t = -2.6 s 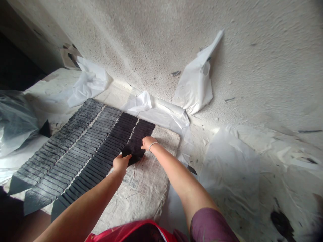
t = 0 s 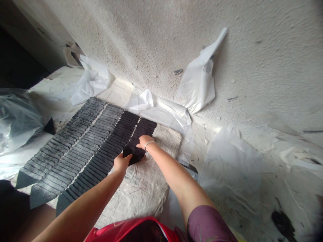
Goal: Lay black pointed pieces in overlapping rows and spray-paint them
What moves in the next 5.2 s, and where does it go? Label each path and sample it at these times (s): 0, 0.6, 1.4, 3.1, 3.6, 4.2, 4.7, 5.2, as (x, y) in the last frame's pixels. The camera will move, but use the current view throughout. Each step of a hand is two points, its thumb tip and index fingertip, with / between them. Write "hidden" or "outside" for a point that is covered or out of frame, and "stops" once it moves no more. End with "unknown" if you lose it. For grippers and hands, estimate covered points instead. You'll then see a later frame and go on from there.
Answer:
stack of black pointed pieces: (133, 155) (132, 155) (132, 156) (131, 157) (131, 157) (130, 160) stops
left hand: (132, 155)/(130, 154) (131, 155)/(129, 155) (130, 157)/(128, 157) (130, 157)/(128, 157) (130, 158)/(128, 158) (127, 160)/(126, 161) stops
right hand: (137, 146)/(140, 143) (135, 147)/(140, 143) (135, 149)/(140, 142) (135, 149)/(139, 143) (133, 152)/(139, 142) (133, 151)/(139, 142) (132, 152)/(139, 142) (132, 154)/(139, 140)

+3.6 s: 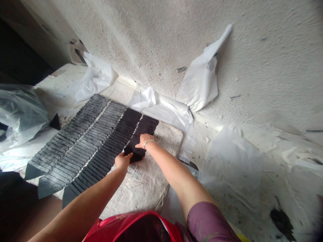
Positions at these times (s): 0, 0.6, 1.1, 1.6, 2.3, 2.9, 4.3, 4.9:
right hand: (136, 148)/(141, 139) (136, 148)/(141, 139) (135, 148)/(141, 139) (134, 150)/(141, 137) (134, 151)/(141, 137) (139, 151)/(138, 151) (133, 152)/(138, 149) (133, 152)/(138, 148)

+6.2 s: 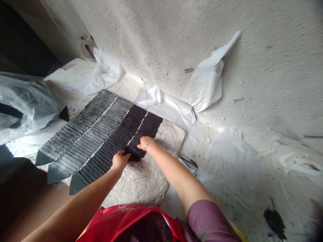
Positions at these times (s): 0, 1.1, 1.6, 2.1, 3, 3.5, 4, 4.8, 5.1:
right hand: (138, 147)/(142, 143) (137, 149)/(142, 143) (138, 149)/(142, 144) (137, 149)/(141, 144) (135, 151)/(141, 144) (136, 151)/(140, 145) (135, 152)/(141, 145) (133, 154)/(140, 144) (132, 154)/(139, 144)

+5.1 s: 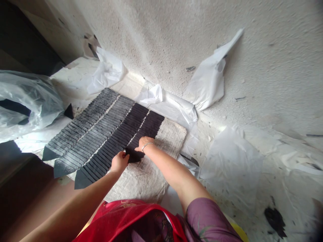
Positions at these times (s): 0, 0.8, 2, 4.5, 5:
bunch of black pointed pieces: hidden hidden hidden (27, 108) (13, 107)
left hand: (129, 155)/(128, 156) (129, 156)/(129, 158) (127, 155)/(125, 160) (37, 110)/(38, 106) outside/(6, 105)
right hand: (135, 151)/(141, 141) (139, 157)/(140, 160) (138, 157)/(141, 154) unknown

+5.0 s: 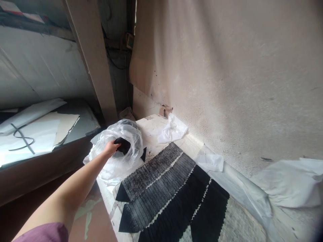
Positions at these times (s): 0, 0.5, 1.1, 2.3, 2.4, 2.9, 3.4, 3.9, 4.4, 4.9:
bunch of black pointed pieces: (122, 145) (145, 187) outside outside outside outside outside outside outside outside
left hand: (120, 144)/(120, 143) (147, 197)/(139, 196) outside outside (198, 241)/outside (196, 238)/(189, 239) outside/(195, 237) outside outside outside

